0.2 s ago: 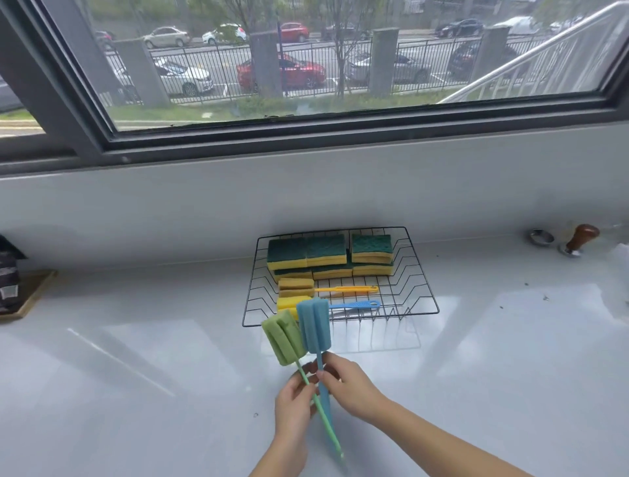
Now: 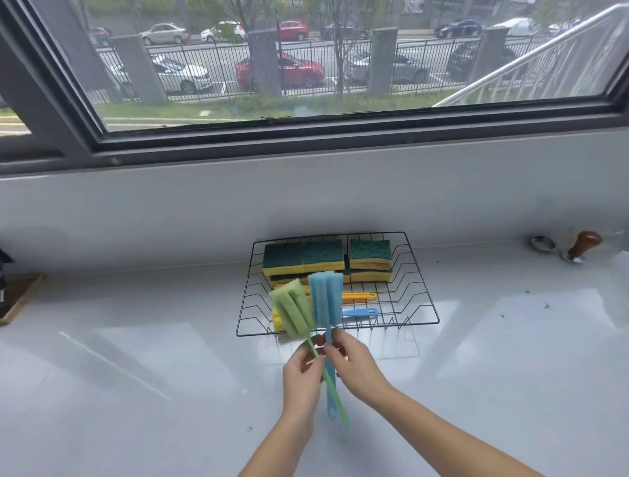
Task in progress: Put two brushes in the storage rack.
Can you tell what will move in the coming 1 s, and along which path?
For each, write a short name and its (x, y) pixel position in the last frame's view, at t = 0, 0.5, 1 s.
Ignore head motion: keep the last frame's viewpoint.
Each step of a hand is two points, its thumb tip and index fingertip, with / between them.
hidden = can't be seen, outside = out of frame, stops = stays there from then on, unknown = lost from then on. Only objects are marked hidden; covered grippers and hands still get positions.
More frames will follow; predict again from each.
green sponge bottle brush: (303, 329) (306, 269) (293, 299)
blue sponge bottle brush: (327, 319) (328, 260) (303, 280)
left hand: (323, 357)/(329, 339) (328, 292)/(335, 276) (323, 297)/(327, 289)
right hand: (330, 345)/(316, 341) (332, 285)/(324, 285) (324, 289)/(315, 288)

